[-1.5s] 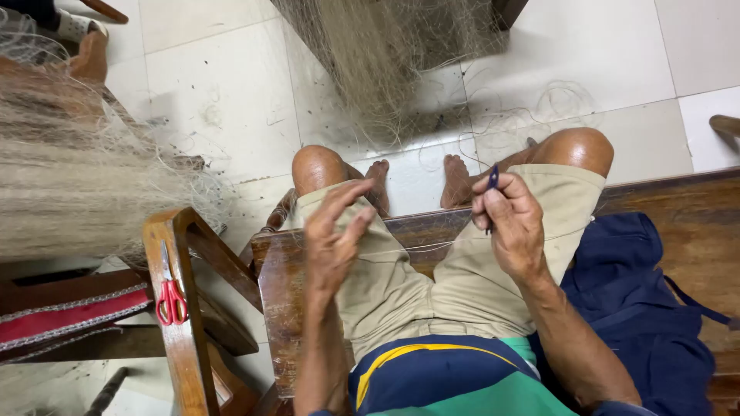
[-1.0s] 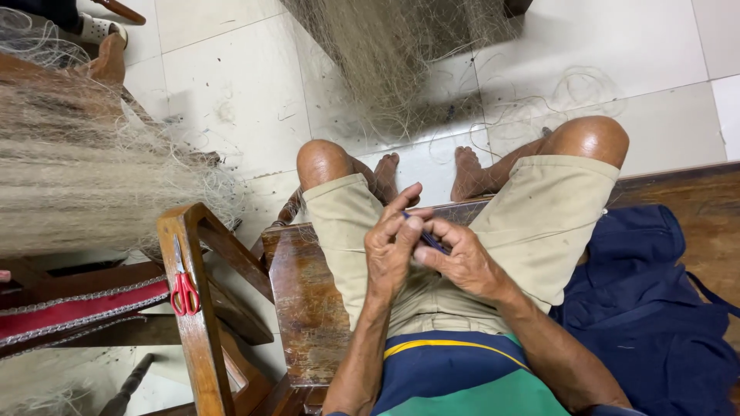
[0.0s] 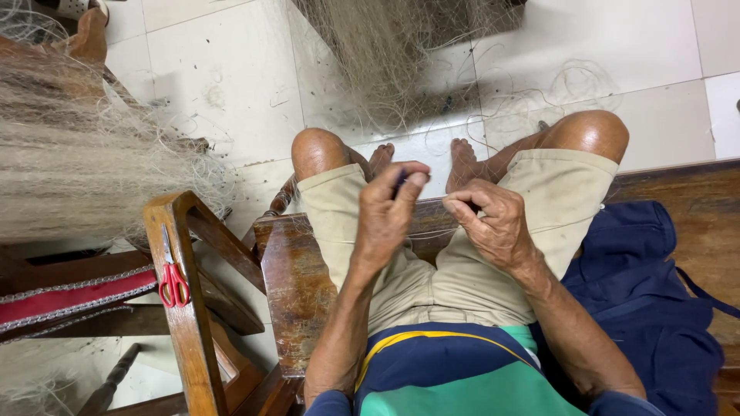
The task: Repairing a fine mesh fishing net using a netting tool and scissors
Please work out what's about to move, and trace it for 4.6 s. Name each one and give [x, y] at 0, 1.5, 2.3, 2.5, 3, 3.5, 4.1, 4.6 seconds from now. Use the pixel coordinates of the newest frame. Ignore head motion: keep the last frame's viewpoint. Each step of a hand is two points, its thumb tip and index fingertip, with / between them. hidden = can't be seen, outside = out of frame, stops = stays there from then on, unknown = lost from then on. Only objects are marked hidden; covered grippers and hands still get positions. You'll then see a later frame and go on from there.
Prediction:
blue netting needle: [400, 181] [332, 154] [364, 161] [363, 165] [349, 163] [372, 177] [350, 164] [346, 172]
fine mesh fishing net: [430, 222] [423, 221] [417, 222] [418, 223] [420, 218] [407, 220] [407, 222] [416, 220]
left hand: [422, 177]/[429, 170] [309, 137]/[317, 118] [367, 148]/[385, 150] [383, 161]/[386, 158] [375, 158]/[374, 164] [402, 157]/[401, 157] [374, 153]/[376, 153] [373, 158]/[375, 159]
right hand: [445, 200]/[444, 199] [473, 165]/[470, 172] [557, 194]/[550, 198] [551, 191]/[549, 196] [502, 162]/[501, 168] [395, 178]/[397, 165] [455, 209]/[452, 210] [486, 190]/[489, 158]

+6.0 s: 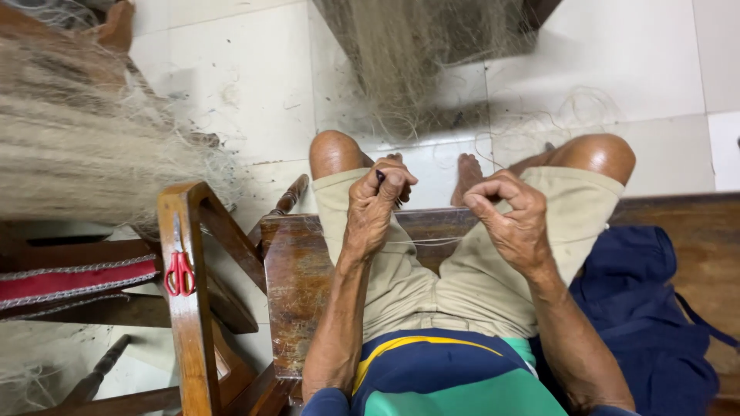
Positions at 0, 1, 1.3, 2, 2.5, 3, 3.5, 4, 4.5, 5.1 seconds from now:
blue netting needle: [383, 179] [425, 189] [417, 178] [407, 155] [406, 154] [429, 159] [429, 161] [415, 154] [406, 158] [401, 160]
fine mesh fishing net: [435, 225] [453, 223] [450, 221] [445, 217] [449, 217] [447, 217] [447, 216] [450, 220] [446, 220] [441, 218]
left hand: [401, 172]/[414, 180] [457, 182]/[456, 183] [446, 166]/[445, 169] [432, 138]/[431, 142] [425, 141]/[424, 139] [451, 153]/[450, 135] [455, 154]/[452, 161] [436, 143]/[438, 148] [430, 146]/[433, 151] [424, 150]/[429, 153]
right hand: [466, 193]/[467, 196] [471, 180]/[474, 186] [481, 166]/[482, 171] [475, 128]/[476, 135] [479, 132]/[486, 144] [461, 148]/[468, 158] [466, 149]/[474, 156] [482, 138]/[482, 131] [459, 132]/[462, 114] [455, 137]/[450, 129]

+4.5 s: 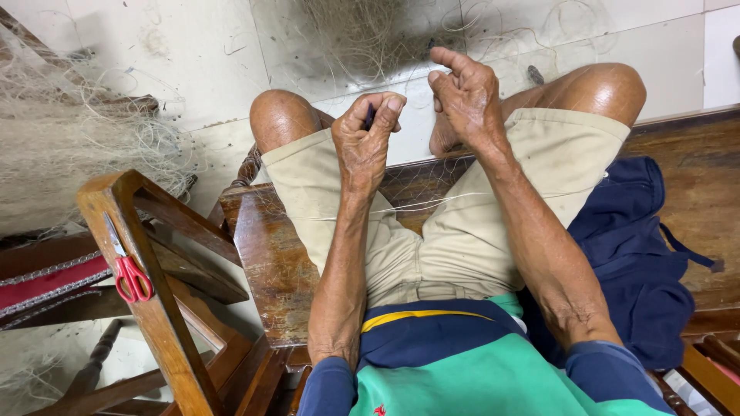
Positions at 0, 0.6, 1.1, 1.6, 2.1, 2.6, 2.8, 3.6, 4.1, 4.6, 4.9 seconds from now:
blue netting needle: [370, 117] [363, 120] [372, 118] [377, 120] [371, 122] [374, 124] [375, 123] [389, 130] [405, 152] [383, 130] [406, 98]
left hand: [396, 99]/[401, 103] [390, 104]/[397, 106] [399, 103]/[407, 108] [402, 107]/[409, 110] [395, 108]/[405, 110] [399, 108]/[406, 110] [402, 109]/[408, 111] [415, 115]/[420, 116] [430, 128]/[432, 129] [385, 134]/[392, 124] [400, 105]/[406, 84]
right hand: [431, 73]/[433, 49] [426, 81]/[420, 71] [427, 89]/[421, 80] [426, 99]/[423, 86] [433, 84]/[423, 88] [425, 94]/[418, 93] [421, 95]/[419, 96] [426, 85]/[425, 92] [430, 84]/[429, 90] [441, 86]/[439, 93] [456, 91]/[452, 98]

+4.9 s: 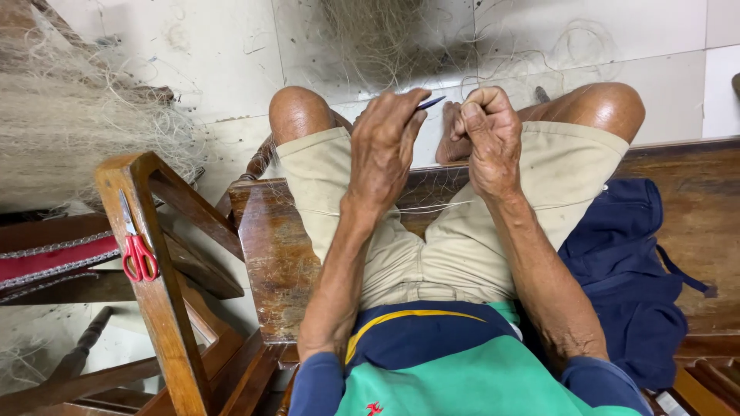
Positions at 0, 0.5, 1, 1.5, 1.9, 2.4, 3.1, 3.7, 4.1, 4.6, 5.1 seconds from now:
blue netting needle: [423, 105] [454, 114] [454, 131] [463, 145] [542, 196] [654, 265] [638, 245] [479, 165] [410, 130] [392, 140] [387, 145]
fine mesh fishing net: [437, 187] [439, 189] [435, 189] [436, 189] [402, 196] [422, 196] [422, 199] [451, 194] [433, 195] [427, 195] [426, 195]
left hand: [418, 111]/[424, 92] [443, 104]/[437, 109] [444, 125]/[442, 133] [466, 152]/[470, 124] [528, 183]/[530, 187] [648, 238]/[644, 245] [634, 225]/[638, 224] [431, 187]/[438, 190] [410, 135]/[420, 143] [395, 144]/[398, 142] [393, 145]/[394, 139]
right hand: [470, 103]/[465, 109] [470, 112]/[470, 119] [465, 115]/[461, 122] [445, 133]/[448, 126] [435, 133]/[438, 130] [476, 126]/[472, 126] [479, 114]/[477, 114] [478, 107]/[470, 111] [472, 107]/[467, 113] [467, 110]/[461, 114] [465, 108]/[461, 112]

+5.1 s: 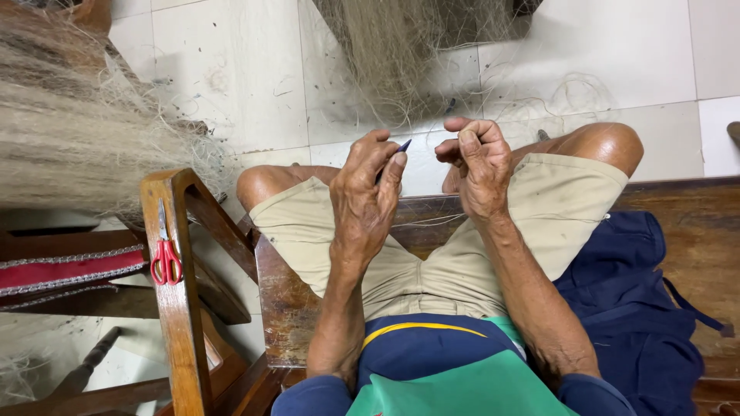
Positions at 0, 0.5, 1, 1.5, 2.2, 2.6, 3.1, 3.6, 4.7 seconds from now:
blue netting needle: [395, 155] [338, 156] [347, 159] [310, 151] [330, 208] [304, 212] [480, 228] [623, 74] [517, 301]
fine mesh fishing net: [430, 208] [418, 211] [427, 217] [437, 208] [406, 219] [437, 229] [439, 242] [432, 245] [424, 243]
left hand: [401, 154]/[402, 151] [341, 161]/[342, 158] [348, 163]/[349, 166] [308, 157]/[318, 165] [335, 212]/[332, 214] [308, 216]/[302, 215] [480, 263]/[449, 223] [578, 68]/[542, 78] [577, 407]/[566, 396]
right hand: [465, 130]/[462, 135] [458, 138]/[457, 145] [444, 144]/[443, 151] [455, 138]/[454, 147] [449, 167]/[450, 171] [469, 156]/[466, 165] [462, 169]/[460, 165] [439, 171]/[439, 184] [443, 171]/[441, 175]

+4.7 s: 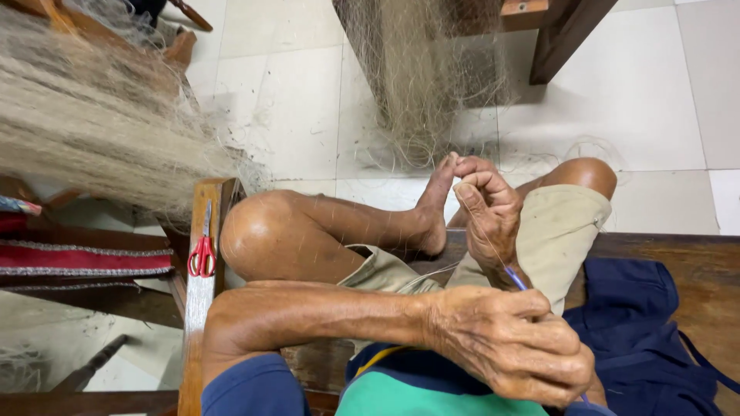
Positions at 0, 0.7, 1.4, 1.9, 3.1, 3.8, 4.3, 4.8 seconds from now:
blue netting needle: [523, 289] [549, 295] [559, 327] [558, 303] [580, 332] [573, 322] [558, 315] [544, 327]
left hand: [573, 378]/[565, 377] [523, 360]/[548, 364] [516, 388]/[533, 386] [515, 366]/[537, 364] [521, 390]/[545, 393] [539, 399]/[554, 384] [548, 360]/[559, 354] [546, 356]/[544, 352]
right hand: [463, 186]/[461, 191] [474, 185]/[472, 187] [467, 188]/[466, 189] [487, 178]/[480, 181] [473, 184]/[470, 187] [478, 182]/[477, 187] [480, 180]/[478, 185] [476, 182]/[475, 191]

